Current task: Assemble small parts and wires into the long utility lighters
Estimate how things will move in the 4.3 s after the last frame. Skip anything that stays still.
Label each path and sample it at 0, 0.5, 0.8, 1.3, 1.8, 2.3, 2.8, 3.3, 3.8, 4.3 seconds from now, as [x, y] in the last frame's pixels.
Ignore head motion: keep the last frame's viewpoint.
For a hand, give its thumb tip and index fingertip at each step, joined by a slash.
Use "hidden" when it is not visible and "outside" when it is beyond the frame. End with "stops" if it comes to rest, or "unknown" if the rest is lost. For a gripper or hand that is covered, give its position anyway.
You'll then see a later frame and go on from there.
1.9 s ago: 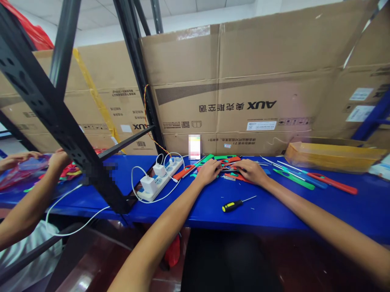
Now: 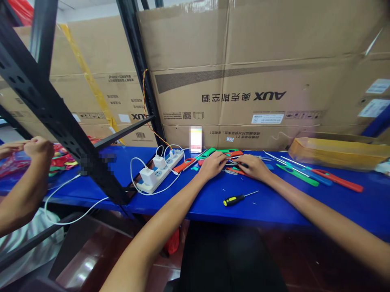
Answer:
small black part with thin wire: [229, 161] [229, 162] [229, 162] [229, 163] [228, 163] [224, 169] [226, 164] [230, 164] stops
left hand: [228, 161]/[229, 161] [228, 163]/[227, 163] [227, 164]/[227, 164] [227, 163]/[229, 164] [221, 164]/[225, 170] [221, 165]/[225, 169] [224, 163]/[225, 165] [233, 166]/[231, 166] [232, 167]/[232, 159] [223, 168]/[235, 154]

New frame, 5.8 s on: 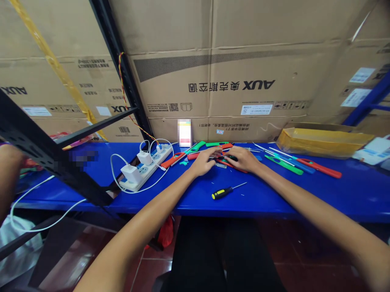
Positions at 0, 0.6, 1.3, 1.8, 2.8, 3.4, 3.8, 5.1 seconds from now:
left hand: [213, 164]/[224, 151] [218, 157]/[223, 155] [218, 156]/[218, 156] [217, 157]/[216, 157] [215, 157]/[218, 158] [216, 155]/[217, 156] [215, 158]/[215, 158] [218, 160]/[216, 159]

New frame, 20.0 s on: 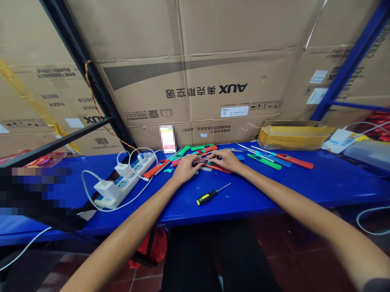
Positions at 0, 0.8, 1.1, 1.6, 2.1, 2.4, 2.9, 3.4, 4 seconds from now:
right hand: [209, 161]/[208, 160] [213, 149]/[215, 150] [214, 146]/[217, 147] [208, 159]/[205, 157] [211, 159]/[211, 161] [212, 159]/[213, 160] [207, 161]/[209, 162] [207, 163]/[207, 163] [208, 162]/[204, 155]

